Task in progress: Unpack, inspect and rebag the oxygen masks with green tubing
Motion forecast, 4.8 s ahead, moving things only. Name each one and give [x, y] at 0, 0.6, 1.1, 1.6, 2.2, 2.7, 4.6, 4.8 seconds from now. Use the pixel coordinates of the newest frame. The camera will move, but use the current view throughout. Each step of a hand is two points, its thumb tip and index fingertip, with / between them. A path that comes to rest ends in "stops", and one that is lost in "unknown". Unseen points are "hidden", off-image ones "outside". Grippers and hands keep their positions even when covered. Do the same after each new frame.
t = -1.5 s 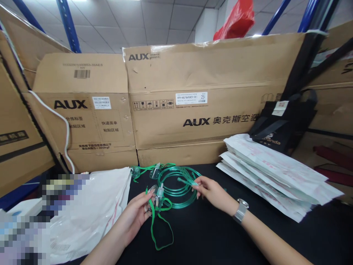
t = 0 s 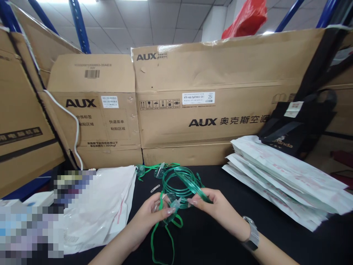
clear oxygen mask with green strap: [168, 208] [170, 212] [165, 213] [164, 212] [166, 219] [166, 221] [165, 210] [165, 205]
coiled green oxygen tubing: [183, 188] [183, 188] [181, 188] [181, 190] [181, 192] [182, 193] [188, 210] [188, 216]
left hand: [173, 208]/[172, 202] [174, 210]/[172, 210] [176, 217]/[175, 207] [176, 209]/[171, 202] [179, 213]/[174, 208] [180, 216]/[175, 204] [161, 192]/[164, 195] [159, 189]/[163, 188]
right hand: [191, 198]/[193, 204] [193, 203]/[195, 210] [188, 204]/[192, 213] [186, 209]/[187, 217] [186, 212]/[192, 220] [186, 212]/[193, 222] [198, 191]/[197, 195] [198, 188]/[193, 189]

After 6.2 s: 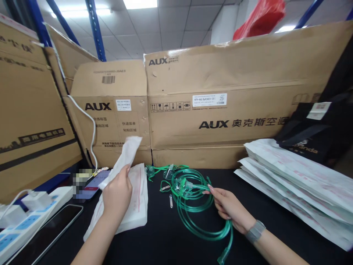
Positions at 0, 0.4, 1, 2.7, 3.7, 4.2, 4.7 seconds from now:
clear oxygen mask with green strap: [184, 187] [192, 175] [190, 175] [183, 217] [183, 213] [189, 205] [187, 208]
coiled green oxygen tubing: [203, 214] [209, 197] [207, 202] [198, 230] [188, 228] [187, 207] [183, 209]
white and clear packaging pouch: [117, 177] [133, 193] [130, 197] [171, 200] [165, 195] [175, 187] [178, 196]
left hand: [128, 175]/[130, 168] [140, 190]/[146, 186] [158, 194]/[162, 194] [181, 218]/[189, 216] [180, 213]/[188, 195] [178, 211]/[188, 193] [183, 215]/[191, 196]
right hand: [208, 185]/[206, 193] [223, 175]/[219, 181] [222, 177]/[217, 182] [195, 199]/[194, 207] [189, 222]/[195, 233] [201, 193]/[203, 205] [196, 197]/[189, 203]

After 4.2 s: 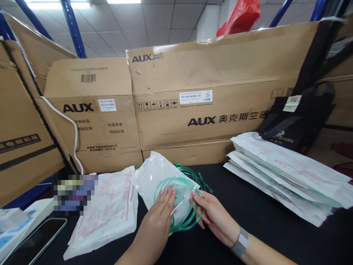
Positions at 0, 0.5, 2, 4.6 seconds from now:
clear oxygen mask with green strap: [180, 203] [178, 207] hidden [181, 177]
coiled green oxygen tubing: [178, 205] [174, 208] hidden [184, 174]
white and clear packaging pouch: [164, 188] [167, 196] [175, 202] [190, 186]
left hand: [169, 210]/[178, 191] [175, 215]/[182, 194] [187, 226]/[195, 203] [167, 208]/[160, 183]
right hand: [192, 190]/[194, 201] [187, 194]/[180, 201] unknown

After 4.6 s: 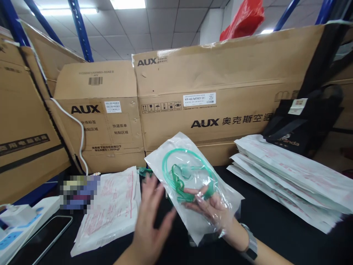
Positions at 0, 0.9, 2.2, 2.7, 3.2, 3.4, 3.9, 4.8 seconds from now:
clear oxygen mask with green strap: [185, 178] [182, 216] [176, 206] [281, 119] hidden hidden hidden hidden
coiled green oxygen tubing: [188, 175] [176, 215] [174, 206] [281, 116] hidden hidden hidden hidden
white and clear packaging pouch: [193, 188] [186, 219] [183, 211] [326, 112] [309, 144] [306, 149] [317, 153] [317, 153]
left hand: [171, 209]/[164, 184] [160, 193]/[167, 194] [158, 190]/[161, 185] [144, 181]/[151, 181] [149, 185]/[156, 188] [149, 186]/[155, 188] [149, 185]/[155, 187] [146, 185]/[153, 187]
right hand: [197, 196]/[198, 196] [195, 206]/[184, 205] [202, 191]/[195, 187] [307, 161]/[310, 171] unknown

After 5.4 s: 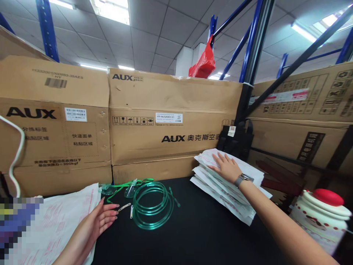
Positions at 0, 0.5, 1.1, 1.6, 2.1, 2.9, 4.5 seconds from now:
white and clear packaging pouch: [228, 166] [228, 166] [228, 166] [235, 173] [259, 165] [214, 212] [229, 168]
left hand: [109, 203]/[117, 205] [109, 204]/[116, 206] [108, 203]/[116, 206] [108, 202]/[116, 206] [110, 204]/[118, 206] [120, 221]/[140, 207] [119, 213]/[125, 203]
right hand: [210, 165]/[213, 155] [209, 167]/[214, 152] [197, 201]/[189, 192] [223, 171]/[219, 162] [245, 167]/[244, 168] [232, 194]/[237, 197] [241, 168]/[251, 167]

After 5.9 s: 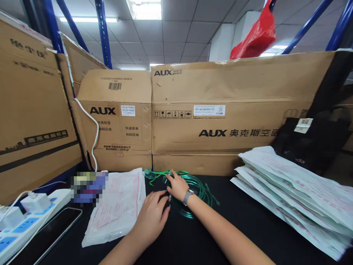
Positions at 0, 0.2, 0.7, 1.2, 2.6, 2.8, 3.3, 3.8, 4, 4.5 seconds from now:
clear strapless oxygen mask: [168, 179] [170, 178] [166, 176] [160, 188] [158, 188] [166, 195] [167, 192] [178, 232] [182, 239] [178, 234]
small metal nose clip: [170, 197] [170, 197] [170, 197] hidden [179, 189] [192, 206] [194, 209] [191, 206] [186, 213] [183, 215]
left hand: [170, 207]/[173, 197] [162, 199]/[160, 189] [154, 180]/[160, 184] [154, 183]/[157, 182] [154, 186]/[155, 182] [160, 190]/[161, 185] [166, 200]/[165, 190] [180, 212]/[184, 217] [184, 212]/[190, 226] [187, 224]/[187, 230]
right hand: [170, 187]/[166, 174] [172, 182]/[168, 175] [174, 171]/[169, 169] [165, 189]/[166, 191] [180, 182]/[180, 189] [190, 197]/[190, 204] [192, 201]/[191, 205] [194, 198]/[191, 202] [190, 205]/[188, 206] [186, 209]/[185, 214]

